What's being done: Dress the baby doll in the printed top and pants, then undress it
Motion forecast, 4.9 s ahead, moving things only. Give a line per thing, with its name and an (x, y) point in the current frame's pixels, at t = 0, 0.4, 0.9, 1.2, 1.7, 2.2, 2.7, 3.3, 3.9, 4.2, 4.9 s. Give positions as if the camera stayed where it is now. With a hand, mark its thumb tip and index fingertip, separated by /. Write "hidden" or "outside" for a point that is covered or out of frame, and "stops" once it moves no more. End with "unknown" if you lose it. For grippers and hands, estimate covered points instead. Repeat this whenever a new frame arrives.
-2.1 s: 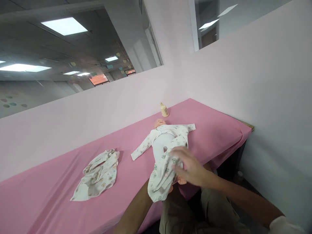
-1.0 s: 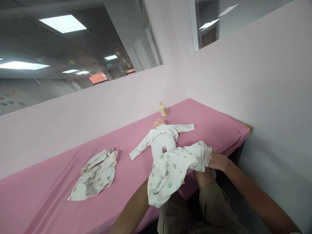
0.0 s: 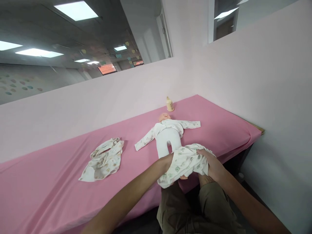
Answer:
white baby pants with green print: (184, 162) (182, 168) (176, 174) (176, 180) (179, 181) (185, 176) (182, 169) (177, 165) (181, 164) stops
left hand: (190, 156)/(188, 163) (184, 158)/(179, 165) (176, 148)/(174, 149) (185, 149)/(177, 145) (180, 138)/(178, 139) (184, 142)/(172, 137) (184, 151)/(178, 145) (185, 170)/(188, 160) (180, 162)/(183, 159) (181, 164)/(183, 158) (177, 164)/(179, 152)
right hand: (195, 150)/(194, 149) (188, 156)/(183, 156) (182, 162)/(184, 163) (178, 169)/(179, 173) (182, 177)/(180, 182) (193, 160)/(190, 156) (186, 153)/(183, 151) (186, 153)/(184, 157) (193, 174)/(190, 166) (192, 172)/(189, 166) (187, 168)/(188, 151)

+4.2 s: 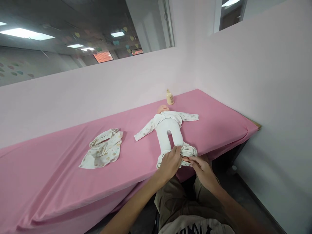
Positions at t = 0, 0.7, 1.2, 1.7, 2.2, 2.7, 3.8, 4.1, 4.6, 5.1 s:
white baby pants with green print: (180, 155) (180, 153) (178, 155) (174, 159) (172, 160) (174, 142) (174, 142) (173, 139) (174, 142) (175, 136)
left hand: (179, 155)/(182, 149) (176, 155)/(178, 144) (175, 162)/(176, 147) (164, 165)/(167, 158) (162, 165)/(161, 163) (163, 135)/(161, 134) (154, 135)/(153, 135) (153, 129)/(153, 130) (157, 130)/(156, 129) (163, 144)/(165, 144)
right hand: (190, 162)/(187, 157) (185, 159)/(187, 143) (186, 152)/(183, 142) (182, 147)/(178, 147) (184, 147)/(182, 148) (182, 127)/(183, 128) (181, 126)/(180, 128) (182, 123)/(179, 124) (164, 134)/(164, 130) (165, 120)/(168, 122)

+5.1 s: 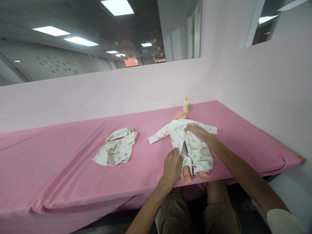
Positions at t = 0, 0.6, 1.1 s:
left hand: (179, 156)/(180, 155) (183, 155)/(185, 149) (175, 174)/(175, 162)
right hand: (184, 129)/(186, 131) (191, 131)/(190, 130) (188, 126)/(187, 127)

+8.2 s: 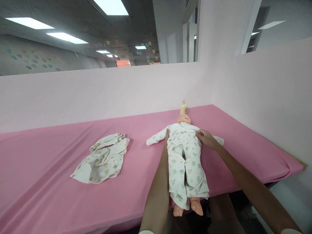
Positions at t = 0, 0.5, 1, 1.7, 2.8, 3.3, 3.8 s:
right hand: (196, 135)/(196, 137) (193, 130)/(192, 130) (174, 136)/(175, 137) (175, 127)/(175, 129) (175, 131)/(176, 133) (177, 132)/(175, 129) (175, 138)/(174, 137)

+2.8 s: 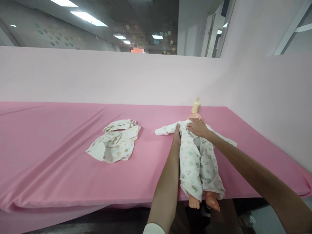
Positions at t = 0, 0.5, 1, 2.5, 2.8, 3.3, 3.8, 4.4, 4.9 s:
white long-sleeved baby top with green print: (193, 124) (193, 124) hidden (198, 125) (199, 129) (197, 131) (200, 130) (201, 131) (196, 133)
right hand: (188, 126)/(187, 129) (190, 127)/(188, 124) (188, 133)/(186, 132) (210, 128)/(207, 129) (214, 143)/(209, 139) (215, 148)/(213, 152) (207, 138)/(204, 140) (203, 140)/(203, 146) (193, 122)/(191, 121)

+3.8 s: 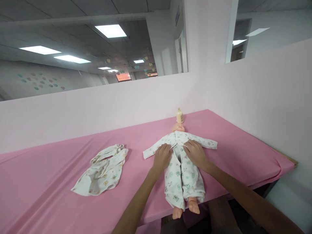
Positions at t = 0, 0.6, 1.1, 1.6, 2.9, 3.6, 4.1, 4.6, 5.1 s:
left hand: (170, 149)/(171, 151) (177, 156)/(177, 161) (173, 140)/(175, 139) (174, 137)/(173, 135) (175, 136)/(176, 133) (176, 134)/(175, 138) (174, 136)/(170, 140) (177, 141)/(178, 139) (174, 140)/(171, 142)
right hand: (186, 146)/(185, 148) (183, 149)/(185, 155) (176, 133)/(174, 132) (178, 130)/(178, 132) (180, 136)/(179, 139) (181, 133)/(181, 137) (179, 141)/(178, 143) (182, 143)/(179, 144) (180, 139)/(181, 141)

